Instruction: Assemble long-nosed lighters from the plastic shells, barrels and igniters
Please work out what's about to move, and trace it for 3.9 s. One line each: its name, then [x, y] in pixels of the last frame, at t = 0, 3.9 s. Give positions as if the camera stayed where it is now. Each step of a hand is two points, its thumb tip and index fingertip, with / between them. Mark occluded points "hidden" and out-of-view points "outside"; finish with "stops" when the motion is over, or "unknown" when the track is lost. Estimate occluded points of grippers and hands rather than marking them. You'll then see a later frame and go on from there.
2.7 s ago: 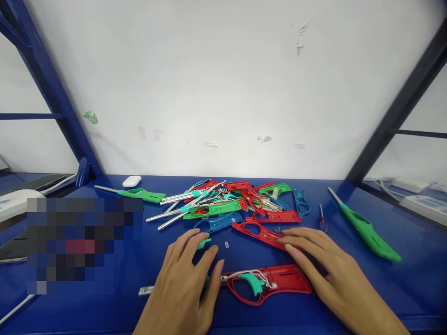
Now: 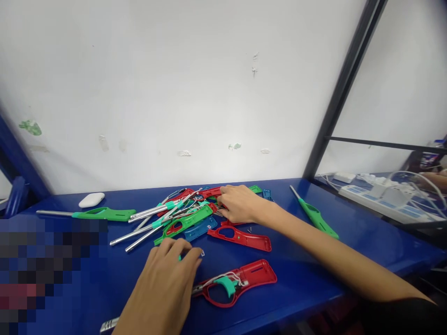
right hand: [219, 213]/[216, 203] [233, 281]/[216, 273]

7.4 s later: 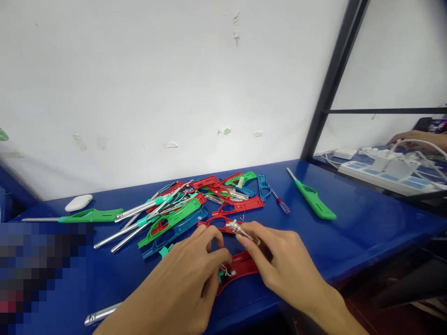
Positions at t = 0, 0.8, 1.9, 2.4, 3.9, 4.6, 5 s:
red lighter body with metal barrel and green trigger: [227, 273] [226, 273] [218, 271] [215, 273] [213, 279] stops
clear lighter gas tank: [245, 234] [245, 236] [240, 239] [236, 248] [233, 253] stops
left hand: [213, 266]/[226, 281] [211, 258]/[225, 277] [208, 241]/[219, 245] [209, 252]/[223, 255] [210, 256]/[222, 260] stops
right hand: [243, 235]/[234, 236] [244, 237]/[232, 234] [239, 241]/[230, 238] [241, 245]/[229, 251] [239, 252]/[228, 257] [240, 253]/[225, 253] [240, 252]/[226, 253]

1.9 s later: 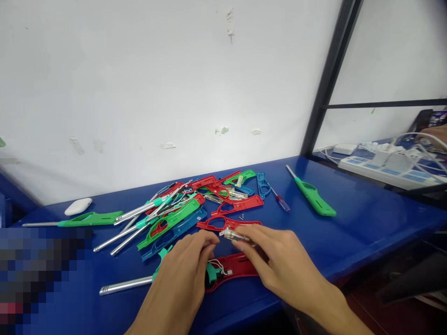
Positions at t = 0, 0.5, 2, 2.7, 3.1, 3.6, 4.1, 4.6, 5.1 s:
red lighter body with metal barrel and green trigger: [217, 272] [213, 274] [211, 280] [211, 280] [210, 280] [213, 277] [212, 277] stops
clear lighter gas tank: [239, 238] [235, 247] [232, 253] [231, 255] [232, 253] [239, 249] [240, 257] [239, 259] [240, 262]
left hand: [207, 241]/[218, 245] [208, 252]/[222, 255] [208, 256]/[221, 260] [210, 256]/[220, 262] [210, 257]/[220, 261] [201, 272]/[209, 261] [193, 272]/[209, 265] [187, 273]/[207, 273] [180, 280]/[209, 272]
right hand: [238, 240]/[228, 238] [240, 245]/[228, 251] [238, 252]/[227, 256] [239, 253]/[224, 253] [239, 252]/[225, 253] [240, 250]/[227, 247] [241, 255]/[229, 260] stops

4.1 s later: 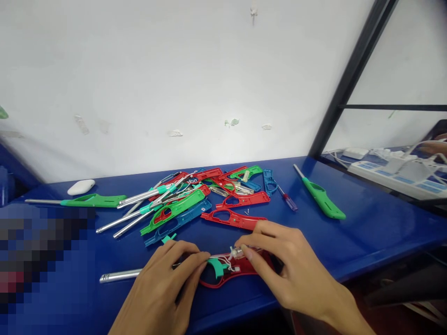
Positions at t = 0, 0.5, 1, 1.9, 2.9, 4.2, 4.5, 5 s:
red lighter body with metal barrel and green trigger: [218, 269] [217, 272] [218, 272] [219, 272] [221, 271] [227, 270] [226, 268] [223, 268]
left hand: [197, 262]/[213, 256] [191, 262]/[211, 264] [183, 268]/[213, 263] [185, 271]/[212, 266] [192, 271]/[215, 263] [226, 276]/[240, 272] [227, 273]/[240, 269] [225, 268]/[234, 261]
right hand: [246, 249]/[234, 253] [246, 248]/[234, 253] [248, 251]/[233, 253] [258, 252]/[228, 258] [258, 248]/[228, 260] [259, 248]/[224, 252] [251, 253]/[230, 252] [250, 266]/[231, 258]

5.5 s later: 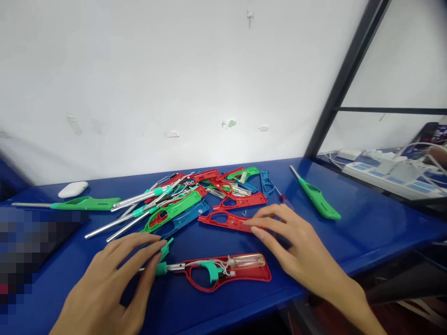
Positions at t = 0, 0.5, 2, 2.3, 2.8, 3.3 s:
red plastic shell half: [232, 222] [232, 234] [230, 269] [232, 267] [230, 265] [233, 267]
left hand: [158, 259]/[168, 244] [155, 271]/[171, 243] [169, 270]/[192, 260] [166, 270]/[191, 266] [158, 280]/[187, 267] [169, 283]/[183, 265]
right hand: [255, 230]/[243, 226] [262, 229]/[246, 228] [245, 276]/[232, 254] [244, 277]/[232, 256] [231, 275]/[224, 274] [241, 274]/[233, 257]

